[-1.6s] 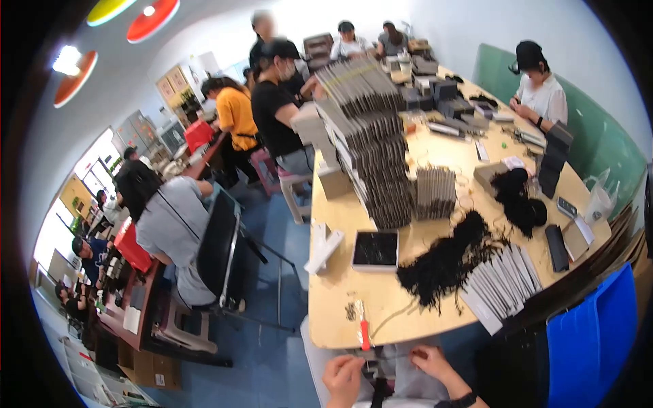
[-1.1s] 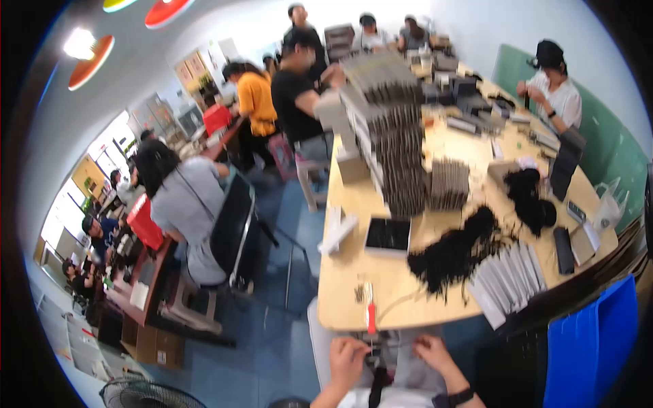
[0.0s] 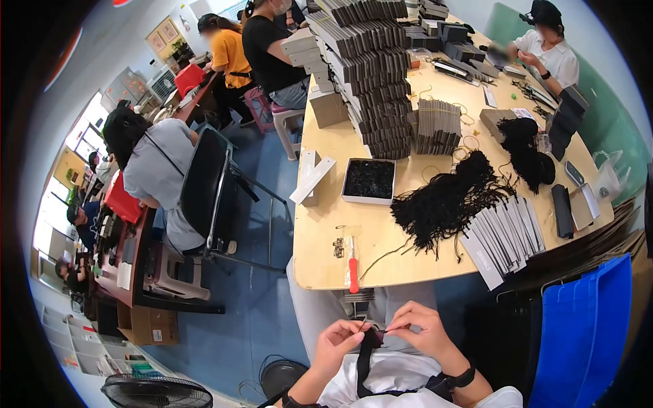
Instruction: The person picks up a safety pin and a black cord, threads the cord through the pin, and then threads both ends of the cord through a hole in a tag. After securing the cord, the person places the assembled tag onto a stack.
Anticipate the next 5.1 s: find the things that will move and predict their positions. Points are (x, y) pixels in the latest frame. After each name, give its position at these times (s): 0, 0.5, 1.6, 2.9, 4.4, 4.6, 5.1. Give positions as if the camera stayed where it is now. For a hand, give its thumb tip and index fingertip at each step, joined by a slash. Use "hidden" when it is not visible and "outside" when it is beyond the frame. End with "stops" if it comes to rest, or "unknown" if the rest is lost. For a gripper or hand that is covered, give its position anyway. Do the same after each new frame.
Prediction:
black cord: (375, 327) (402, 326) (430, 276) hidden hidden hidden hidden
gray paper tag: hidden hidden (463, 306) (479, 256) stops
left hand: (362, 335)/(358, 332) (404, 333)/(404, 326) (409, 249)/(399, 247) (424, 258)/(407, 225) (293, 226)/(281, 207) (296, 215)/(286, 198) (322, 250)/(317, 263)
right hand: (390, 332)/(389, 326) (400, 337)/(395, 310) (448, 329)/(461, 289) (482, 275)/(484, 269) (472, 266)/(472, 256) (455, 278)/(456, 270) (442, 285)/(435, 278)

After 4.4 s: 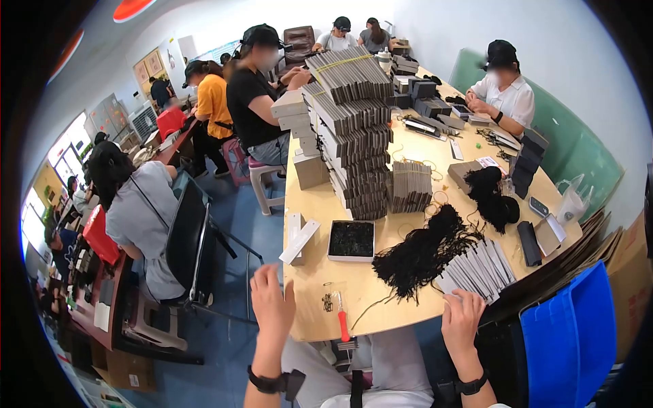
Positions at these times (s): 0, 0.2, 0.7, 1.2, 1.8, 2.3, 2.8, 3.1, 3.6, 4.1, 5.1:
black cord: (369, 307) (369, 307) (369, 307) (369, 307) (369, 307) (369, 307) (367, 308) (356, 321) (357, 313) (375, 309) (374, 325)
small black safety pin: (329, 285) (329, 285) (329, 285) (329, 285) (329, 285) (329, 285) (329, 285) (329, 285) hidden hidden (376, 328)
left hand: (287, 284)/(276, 267) (290, 274)/(280, 259) (313, 305)/(310, 317) (313, 305)/(310, 318) (313, 305)/(311, 318) (313, 306)/(311, 319) (321, 310)/(319, 312) (319, 303)/(316, 295) (320, 287)/(319, 285) (347, 317)/(346, 313) (367, 330)/(361, 326)
right hand: (450, 305)/(449, 298) (436, 317)/(436, 311) (424, 325)/(417, 320) (425, 323)/(417, 318) (424, 324)/(416, 316) (425, 324)/(416, 318) (392, 308)/(391, 297) (366, 314)/(366, 308) (364, 310)/(367, 305) (386, 307)/(384, 303) (379, 326)/(380, 320)

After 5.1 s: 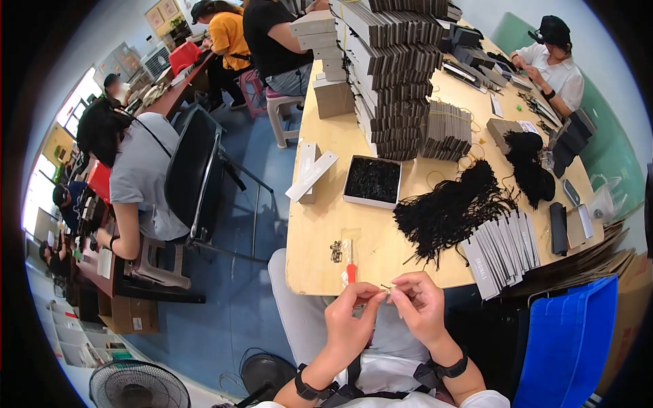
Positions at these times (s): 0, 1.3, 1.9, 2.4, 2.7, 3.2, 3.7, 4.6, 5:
black cord: (387, 288) (403, 287) (407, 310) (399, 318) (406, 327) (404, 328) (398, 306) (393, 331) (388, 331)
small black safety pin: (389, 293) (396, 308) (400, 332) hidden hidden hidden hidden (382, 350) (381, 350)
left hand: (379, 295)/(372, 289) (391, 296)/(395, 297) (397, 329)/(398, 329) (388, 316)/(390, 313) (398, 326)/(399, 322) (403, 320)/(401, 323) (388, 307)/(383, 307) (395, 328)/(399, 325) (389, 330)/(395, 327)
right hand: (393, 293)/(396, 285) (405, 298)/(412, 294) (413, 308)/(406, 291) (398, 326)/(404, 314) (397, 339)/(410, 321) (406, 323)/(409, 315) (408, 301)/(412, 300) (403, 323)/(406, 321) (405, 327)/(404, 319)

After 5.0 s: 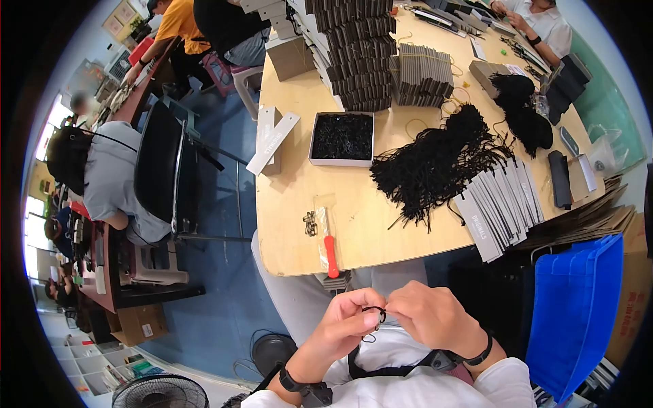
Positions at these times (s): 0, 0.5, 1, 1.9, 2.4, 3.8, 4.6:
black cord: (377, 312) (370, 302) (364, 290) (368, 282) (363, 287) (374, 310) (362, 292)
left hand: (374, 317)/(382, 310) (379, 305)/(376, 295) (366, 287)/(364, 282) (367, 282)/(373, 278) (370, 286)/(371, 280) (332, 321)/(335, 317) (325, 297)/(326, 291)
right hand: (394, 309)/(391, 302) (386, 305)/(385, 295) (381, 286)/(385, 281) (387, 289)/(377, 270) (389, 287)/(386, 273) (406, 305)/(405, 302) (381, 290)/(381, 289)

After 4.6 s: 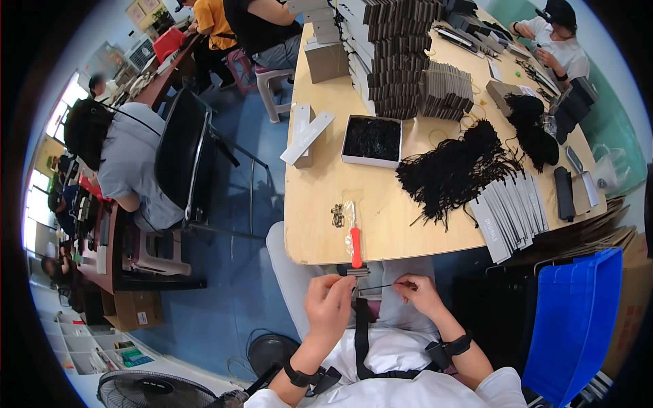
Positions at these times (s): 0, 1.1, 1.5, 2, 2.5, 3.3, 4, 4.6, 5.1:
black cord: (380, 287) (383, 298) (388, 314) (393, 286) (398, 254) hidden hidden hidden hidden
gray paper tag: hidden hidden hidden hidden (431, 297) (460, 261) (483, 229) stops
small black safety pin: hidden hidden hidden hidden hidden hidden hidden (320, 175) (336, 193)
left hand: (347, 286)/(350, 279) (360, 314)/(352, 309) (379, 324)/(376, 317) (410, 323)/(407, 310) (388, 219)/(379, 214) (404, 223)/(401, 220) (327, 213)/(324, 208) (309, 187)/(306, 180) (326, 176)/(320, 172)
right hand: (395, 288)/(394, 287) (406, 299)/(401, 295) (398, 316)/(400, 311) (392, 338)/(386, 304) (421, 314)/(423, 276) (466, 226)/(475, 204) (385, 234)/(388, 230) stops

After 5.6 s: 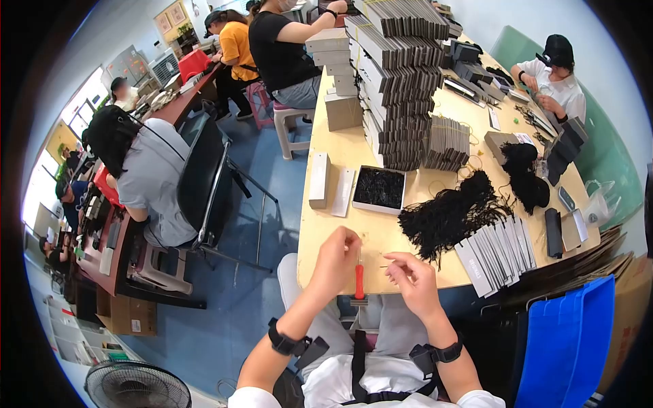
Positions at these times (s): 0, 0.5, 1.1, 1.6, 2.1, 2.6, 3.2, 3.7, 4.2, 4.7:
black cord: (388, 266) (380, 271) (397, 266) (398, 268) (394, 273) (386, 283) (382, 286) (390, 317) (391, 329) (385, 321)
small black safety pin: (361, 252) (377, 273) (375, 280) (376, 291) (374, 295) (374, 299) (373, 304) (376, 295) hidden hidden
left hand: (356, 243)/(353, 242) (373, 276)/(371, 274) (373, 284)/(369, 278) (370, 292)/(367, 289) (369, 301)/(368, 293) (336, 291)/(331, 289) (372, 311)/(378, 311) (369, 294)/(373, 296) (385, 331)/(387, 329) (380, 322)/(381, 320)
right hand: (391, 268)/(387, 263) (383, 271)/(384, 264) (381, 278)/(382, 279) (381, 281)/(380, 282) (382, 285)/(378, 286) (450, 270)/(440, 270) (387, 289)/(389, 280) (401, 335)/(406, 328) (390, 323)/(389, 315) (385, 325)/(391, 319)

